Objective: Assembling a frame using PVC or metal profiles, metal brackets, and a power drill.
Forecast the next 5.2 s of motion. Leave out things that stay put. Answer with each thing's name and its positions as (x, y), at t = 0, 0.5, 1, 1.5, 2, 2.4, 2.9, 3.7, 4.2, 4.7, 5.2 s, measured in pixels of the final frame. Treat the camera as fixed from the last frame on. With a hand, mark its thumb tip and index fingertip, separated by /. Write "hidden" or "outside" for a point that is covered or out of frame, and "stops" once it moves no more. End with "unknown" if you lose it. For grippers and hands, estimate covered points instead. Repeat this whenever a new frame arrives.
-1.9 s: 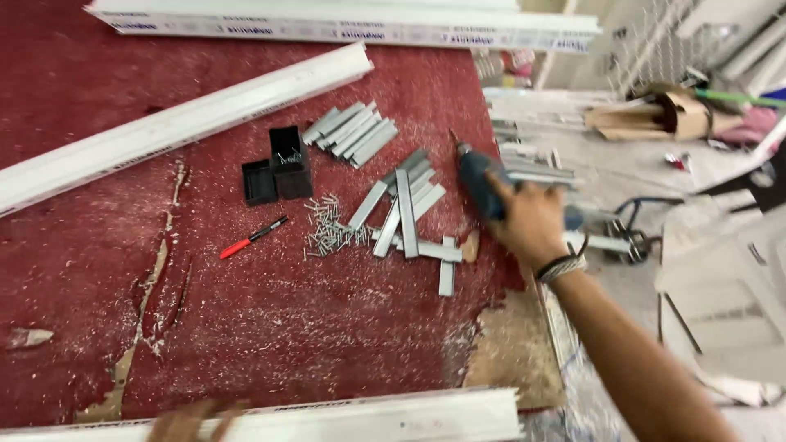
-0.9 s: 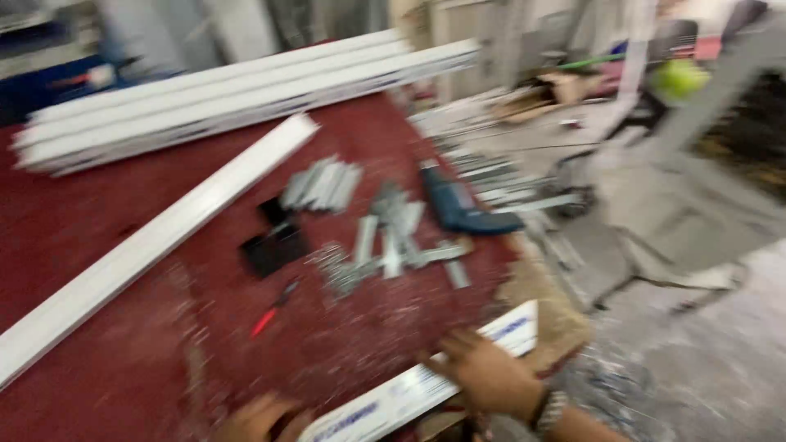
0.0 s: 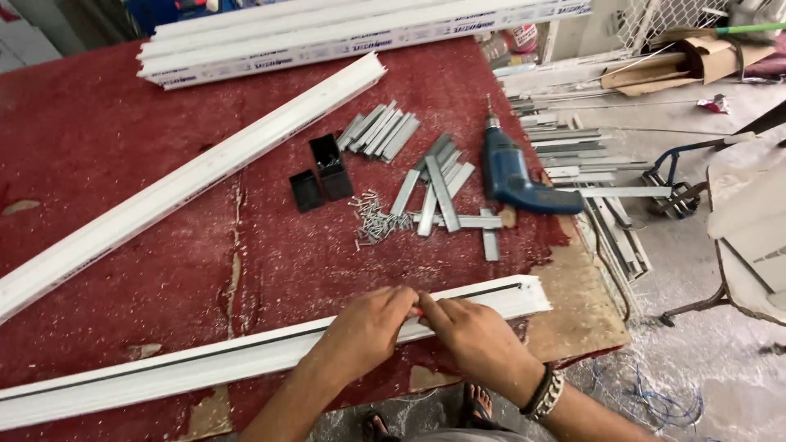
white PVC profile with black seal: (252, 356) (269, 355) (263, 340) (261, 338) (251, 339) (262, 350) (273, 348) (305, 344) (305, 350) (364, 323) (383, 314)
black marker pen: (420, 309) (587, 245) (517, 257) (510, 255) (556, 284) (468, 331) (456, 338) (558, 291) (652, 275) (579, 265) (480, 285)
red marker cap: (413, 312) (400, 156) stops
left hand: (402, 310)/(411, 307) (441, 332)/(415, 268) (447, 293)/(434, 291) (439, 303)/(424, 293) (439, 316)/(416, 303) (439, 341)/(422, 330) (433, 340)/(418, 332) (442, 337)/(421, 326) (440, 340)/(417, 329) (514, 279)/(486, 293) (218, 330)/(213, 335)
right hand: (441, 327)/(426, 284) (580, 271)/(584, 238) (527, 261)/(521, 244) (526, 254)/(517, 244) (562, 259)/(526, 266) (464, 328)/(460, 324) (450, 330)/(450, 330) (525, 298)/(531, 283) (632, 258)/(637, 248) (557, 257)/(561, 262) (462, 271)/(471, 273)

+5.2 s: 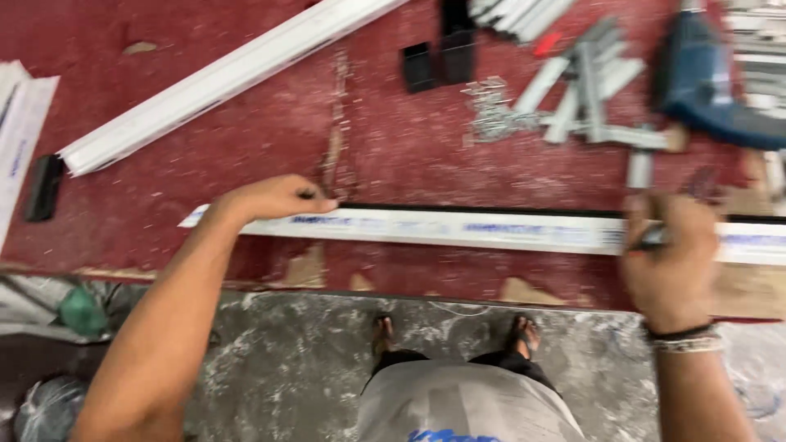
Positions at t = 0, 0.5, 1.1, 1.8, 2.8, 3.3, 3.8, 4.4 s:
white PVC profile with black seal: (516, 230) (547, 230) (553, 232) (486, 261) (523, 260) (557, 271) (448, 13) outside
black marker pen: (669, 221) (430, 200) (429, 212) (313, 270) (438, 291) hidden hidden hidden
left hand: (335, 208)/(324, 213) (310, 221)/(309, 211) (304, 224)/(303, 214) (278, 277)/(255, 257) (261, 267)/(230, 209) unknown
right hand: (640, 201)/(651, 205) (404, 188)/(416, 195) (408, 182)/(421, 174) (302, 261)/(302, 257) (425, 286)/(403, 284) (604, 279)/(578, 251) outside outside

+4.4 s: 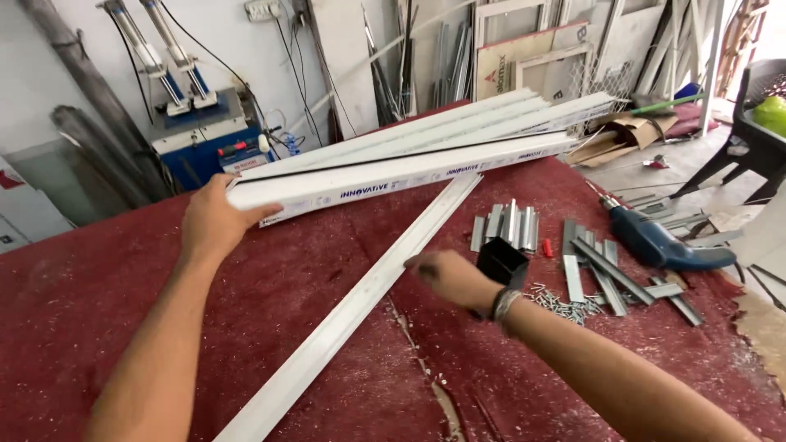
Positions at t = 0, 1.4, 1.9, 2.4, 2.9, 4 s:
white PVC profile with black seal: (411, 171) (403, 204) (409, 188) stops
plain white PVC profile: (362, 301) (404, 256) (577, 342) (531, 424) outside (613, 386)
black marker pen: hidden hidden outside (728, 437) (785, 347) outside
left hand: (281, 208)/(234, 183) (283, 265)/(245, 246) unknown
right hand: (415, 261)/(409, 254) (360, 360)/(370, 342) (506, 438)/(491, 407) (723, 431)/(656, 420) (774, 346)/(755, 333) outside

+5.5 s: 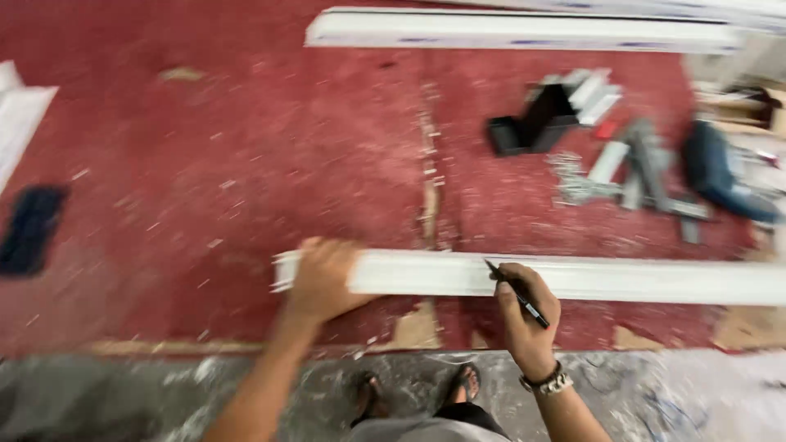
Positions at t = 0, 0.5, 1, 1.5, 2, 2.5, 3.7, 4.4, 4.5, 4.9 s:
plain white PVC profile: (577, 279) (510, 274) (529, 278) (529, 278) (529, 278) (529, 278) (512, 275) (455, 276) stops
black marker pen: (517, 293) (712, 246) (682, 328) (661, 263) (664, 245) (612, 291) (431, 117) stops
red marker cap: (604, 129) (604, 129) (597, 136) (591, 142) (646, 176) (603, 276) (405, 121) stops
left hand: (383, 293)/(359, 251) (533, 220)/(524, 199) (592, 124)/(586, 127) (598, 146)/(609, 133) (677, 170)/(680, 164) (633, 271)/(633, 270) (518, 288)/(486, 249) (538, 275)/(503, 257) stops
right hand: (508, 287)/(505, 271) (756, 232)/(753, 212) (757, 312)/(714, 302) (736, 254)/(724, 238) (770, 240)/(748, 216) (652, 282)/(638, 274) (645, 289)/(654, 253) (675, 141)/(647, 125) (656, 144)/(630, 125) (649, 138)/(644, 133)

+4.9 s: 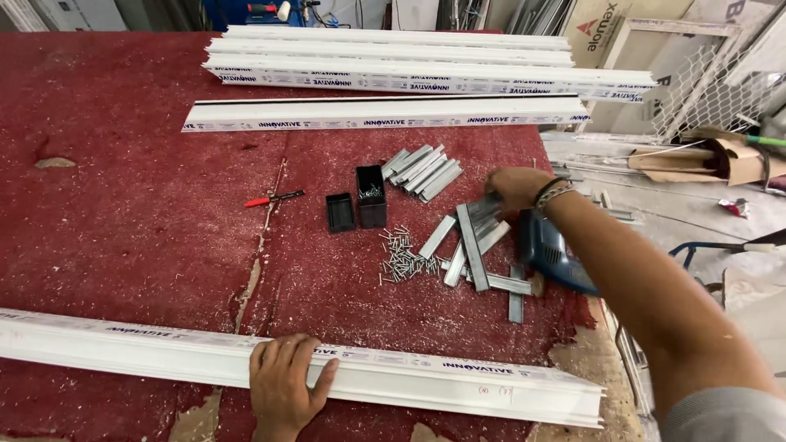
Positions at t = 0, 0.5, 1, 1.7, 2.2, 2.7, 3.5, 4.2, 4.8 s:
plain white PVC profile: (264, 362) (274, 359) (293, 361) (276, 355) (233, 343) (233, 355) (241, 353) (237, 351) (274, 359)
short gray metal channel: (484, 206) (553, 272) (571, 283) (451, 176) hidden hidden hidden hidden hidden
short silver metal channel: hidden hidden hidden hidden hidden hidden hidden (433, 153) (472, 307)
left hand: (333, 360)/(312, 341) (332, 352)/(314, 334) (371, 348)/(354, 340) (398, 349)/(384, 339) (394, 347)/(383, 340) (392, 348)/(381, 344) (395, 348)/(384, 344) (392, 345)/(382, 341) (455, 274)/(471, 273)
right hand: (493, 204)/(492, 199) (604, 278)/(594, 276) (623, 305)/(599, 293) (475, 208)/(463, 195) (439, 170)/(403, 152) (436, 176)/(425, 170) (433, 180)/(411, 156) (450, 169)/(451, 172) (492, 320)/(476, 298)

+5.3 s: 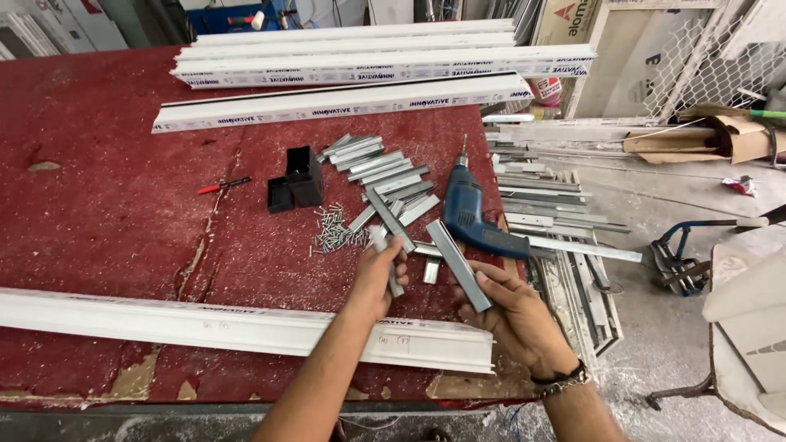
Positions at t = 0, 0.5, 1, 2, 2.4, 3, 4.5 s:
plain white PVC profile: (221, 329) (221, 329) (221, 329) (221, 329) (239, 320) (241, 328) (230, 331)
short silver metal channel: (458, 265) (467, 252) (462, 299) (520, 368) (555, 346) (525, 349) hidden
short gray metal channel: (387, 262) hidden hidden (484, 348) (350, 332) (344, 336) (324, 289)
left hand: (392, 235)/(403, 239) (454, 237)/(463, 229) (450, 279)/(473, 288) (497, 375)/(487, 374) (366, 362)/(347, 307) (350, 360)/(338, 314) (356, 254)/(350, 225)
right hand: (486, 275)/(466, 264) (470, 274)/(468, 246) (453, 372)/(477, 253) (553, 366)/(537, 354) (588, 358)/(576, 350) (539, 360)/(532, 353) (529, 336)/(487, 368)

